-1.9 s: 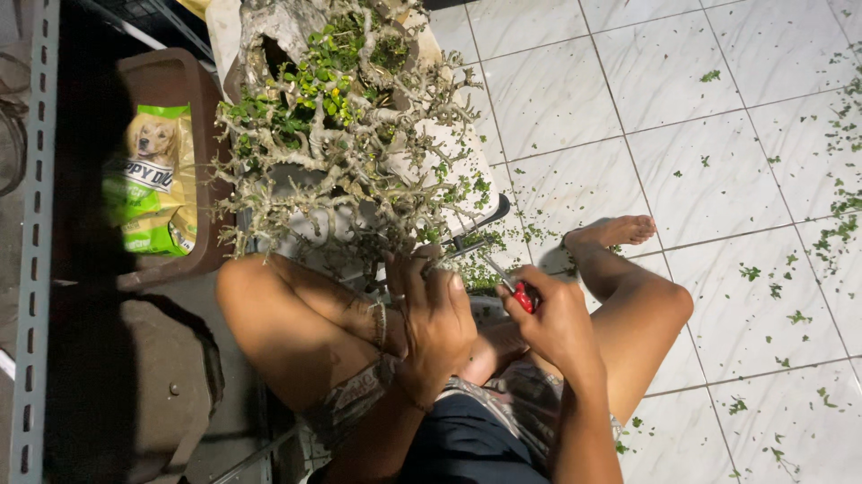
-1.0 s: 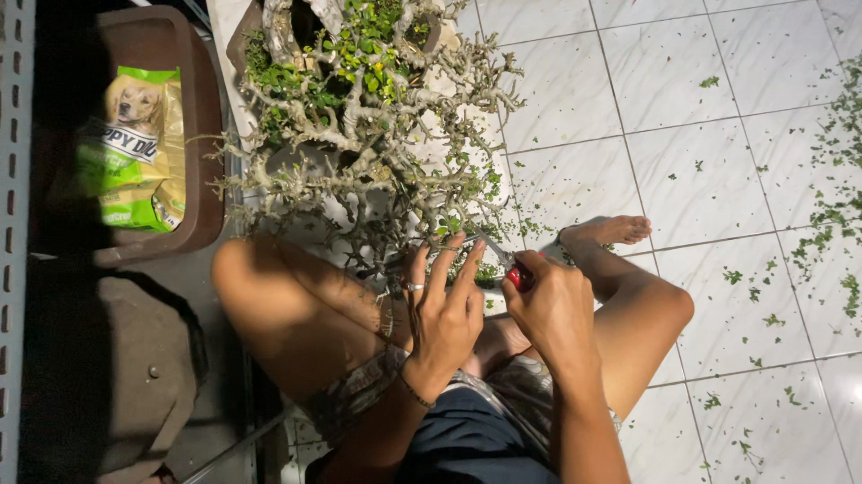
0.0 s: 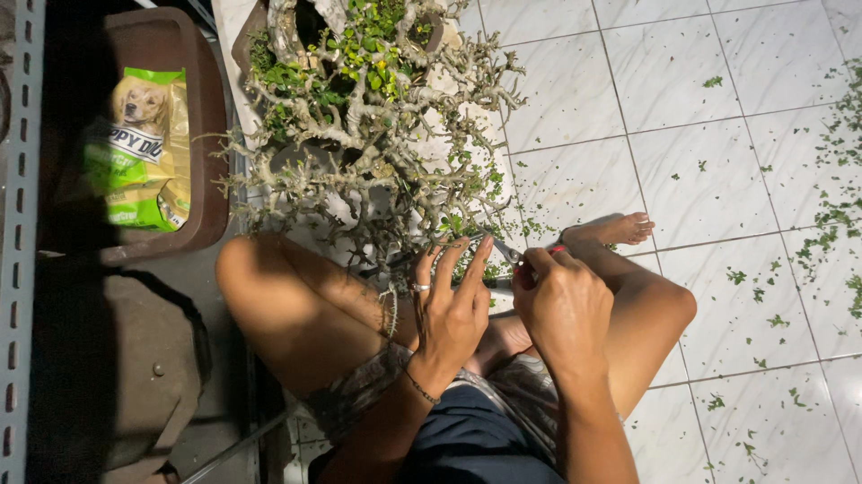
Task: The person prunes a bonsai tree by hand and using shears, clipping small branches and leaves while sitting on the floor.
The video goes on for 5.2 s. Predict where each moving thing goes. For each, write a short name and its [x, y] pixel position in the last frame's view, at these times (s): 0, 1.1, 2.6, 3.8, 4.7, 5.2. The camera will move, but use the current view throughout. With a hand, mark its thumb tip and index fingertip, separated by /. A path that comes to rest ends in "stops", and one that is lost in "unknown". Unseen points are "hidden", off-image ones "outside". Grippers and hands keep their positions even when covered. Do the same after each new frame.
red-handled pruning shears: [520, 265] [512, 281] [525, 299] [531, 210] [508, 226] [510, 239]
left hand: [477, 275]/[490, 242] [457, 219]/[434, 204] [468, 227]/[447, 218] [508, 275]/[489, 232] [499, 257]/[486, 214] [502, 310]/[498, 295]
right hand: [523, 279]/[529, 262] [500, 280]/[503, 298] [524, 268]/[512, 306] [515, 212]/[535, 240] [502, 228]/[513, 258] [496, 220]/[502, 251]

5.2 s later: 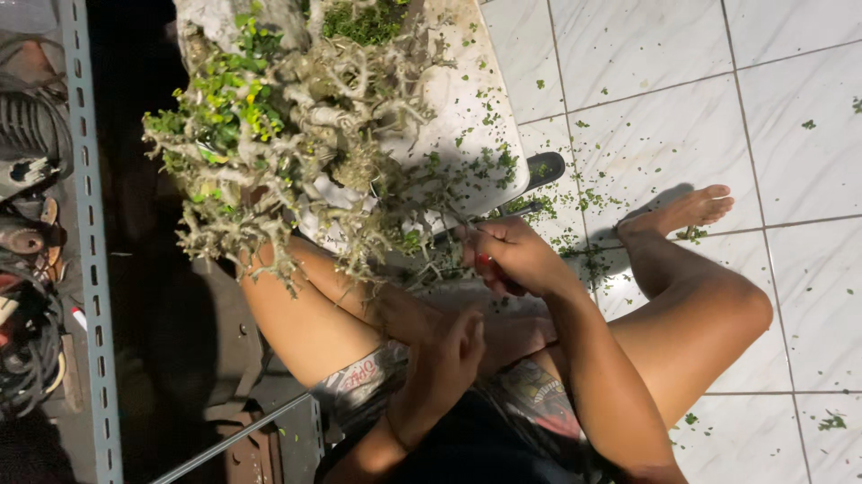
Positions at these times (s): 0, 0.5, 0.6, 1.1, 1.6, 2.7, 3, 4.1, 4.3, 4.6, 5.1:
red-handled pruning shears: [480, 253] [473, 269] [471, 268] [473, 270] [478, 271] [484, 252] [494, 243] [512, 244] [520, 223] [527, 209] [520, 209]
left hand: [480, 326]/[480, 308] [449, 340]/[459, 321] [445, 341]/[459, 322] [432, 331]/[447, 310] [430, 328]/[445, 306] [444, 286]/[437, 240] stops
right hand: [461, 232]/[471, 265] [465, 233]/[458, 271] [462, 230]/[455, 270] [461, 234]/[459, 277] [458, 224]/[458, 269] [466, 227]/[482, 267] [476, 220]/[481, 266] [506, 223]/[500, 262] [505, 238]/[522, 233] [528, 218]/[534, 208] [517, 210]/[523, 206]

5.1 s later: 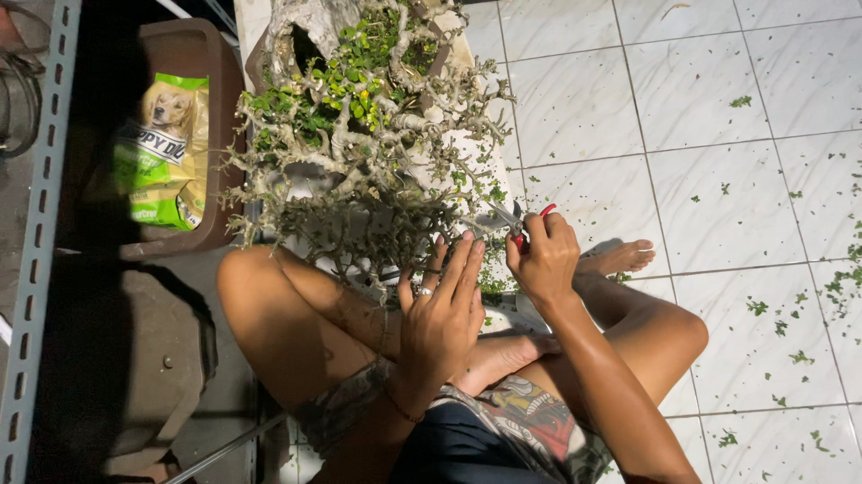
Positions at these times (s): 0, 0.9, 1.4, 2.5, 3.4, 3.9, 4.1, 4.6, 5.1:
red-handled pruning shears: [523, 230] [549, 272] [494, 310] [482, 276] [492, 289] [496, 288] [484, 285] [474, 288] [470, 289]
left hand: [477, 288]/[484, 244] [435, 279]/[416, 263] [448, 258]/[420, 241] [432, 256]/[409, 241] [430, 246]/[416, 234] [432, 247]/[414, 232] [431, 249]/[413, 234] [430, 250]/[412, 233] [430, 263]/[415, 234]
right hand: [519, 231]/[527, 227] [544, 282]/[530, 293] [484, 288]/[487, 337] [485, 280]/[497, 313] [478, 295]/[489, 288] [482, 292]/[494, 290] [486, 293]/[495, 318] [471, 293]/[480, 307] [469, 297]/[478, 307]

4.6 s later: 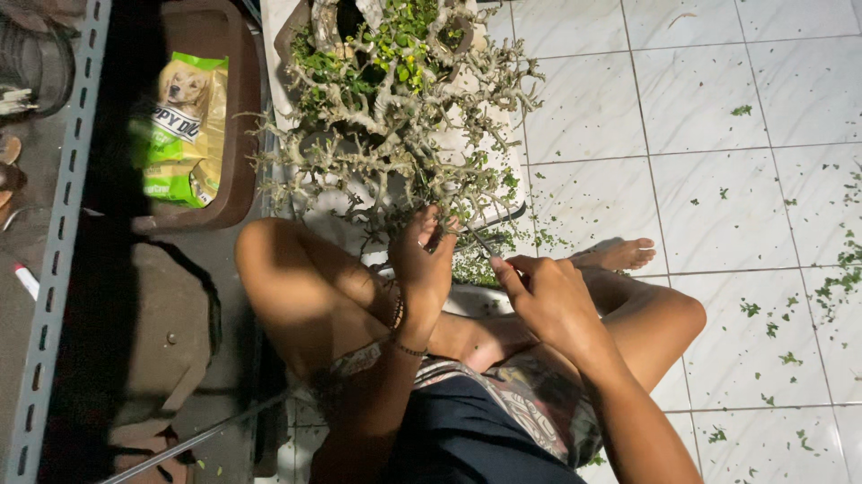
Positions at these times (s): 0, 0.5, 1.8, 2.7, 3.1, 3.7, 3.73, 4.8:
red-handled pruning shears: [496, 261] [491, 262] [536, 279] [571, 305] [568, 301] [550, 281] [548, 280] [529, 263]
left hand: [452, 226]/[435, 210] [451, 239]/[437, 212] [466, 221]/[456, 211] [453, 218]/[460, 221] [464, 227]/[449, 244] [473, 273]/[456, 251] [476, 273]/[460, 252] [487, 261]/[483, 253]
right hand: [494, 263]/[499, 280] [492, 267]/[497, 280] [538, 288]/[533, 301] [571, 309]/[576, 351] [568, 307]/[556, 330] [540, 291]/[554, 277] [538, 290]/[552, 278] [525, 276]/[543, 270]

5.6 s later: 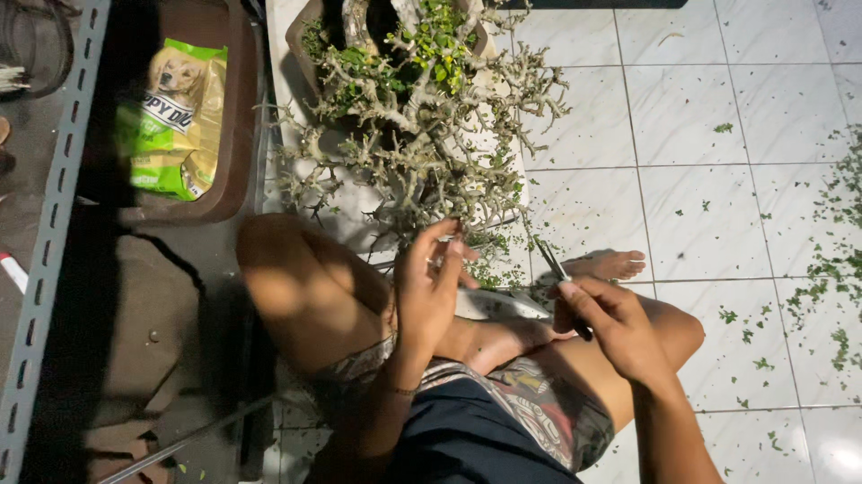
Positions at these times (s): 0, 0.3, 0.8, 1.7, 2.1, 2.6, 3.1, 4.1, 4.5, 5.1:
red-handled pruning shears: [564, 281] [561, 282] [567, 288] [565, 285] [582, 280] [608, 287] [547, 253] [523, 274] [680, 284] [578, 227]
potted bonsai tree: [407, 89] [407, 89] [407, 89] [407, 89] [407, 89] [407, 89] [407, 89] [390, 102] [392, 76] [394, 38]
left hand: [455, 249]/[455, 228] [462, 230]/[459, 215] [452, 228]/[449, 215] [494, 238]/[492, 246] [535, 276]/[542, 285] [234, 253]/[289, 271] [214, 88]/[217, 81] [309, 18]/[298, 36] [258, 80]/[255, 100] [301, 157]/[320, 180]
right hand: [557, 287]/[544, 302] [559, 286]/[543, 304] [572, 291]/[560, 323] [567, 296]/[553, 323] [583, 288]/[565, 296] [578, 285]/[583, 281] [519, 249]/[530, 250] [509, 265]/[508, 266] [665, 272]/[661, 276] [542, 226]/[551, 230]

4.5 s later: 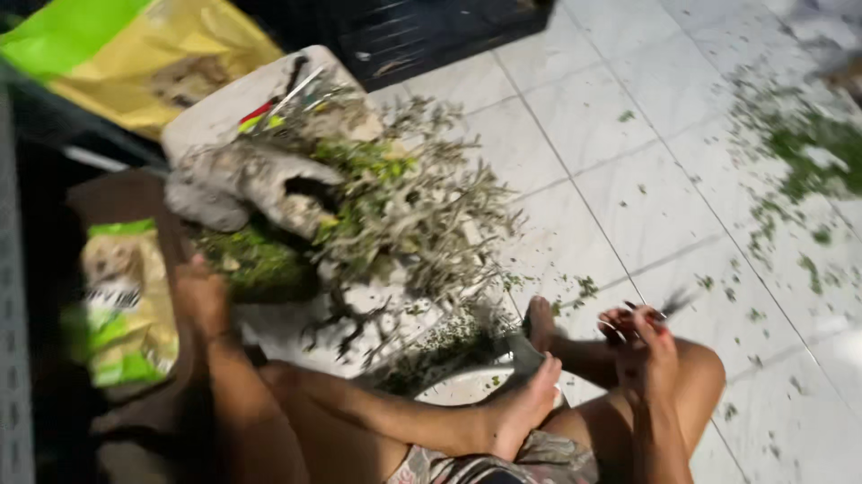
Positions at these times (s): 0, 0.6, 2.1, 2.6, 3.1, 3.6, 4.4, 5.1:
red-handled pruning shears: [649, 320] [541, 304] [466, 307] [495, 330] [403, 247] [380, 226] [413, 250] [483, 222]
potted bonsai tree: [323, 208] [315, 187] [329, 185] stops
left hand: [198, 257]/[200, 274] [262, 321]/[288, 331] [321, 376]/[336, 328] [364, 181]/[361, 142] [356, 160]/[354, 153] [360, 160]/[352, 155] [349, 169]/[358, 139] [368, 162]/[354, 155]
right hand: [632, 314]/[631, 317] [509, 312]/[518, 312] [461, 314]/[459, 321] [509, 342]/[488, 341] [418, 242]/[391, 253] [393, 222]/[369, 233] [408, 262]/[415, 245] [481, 235]/[487, 229]

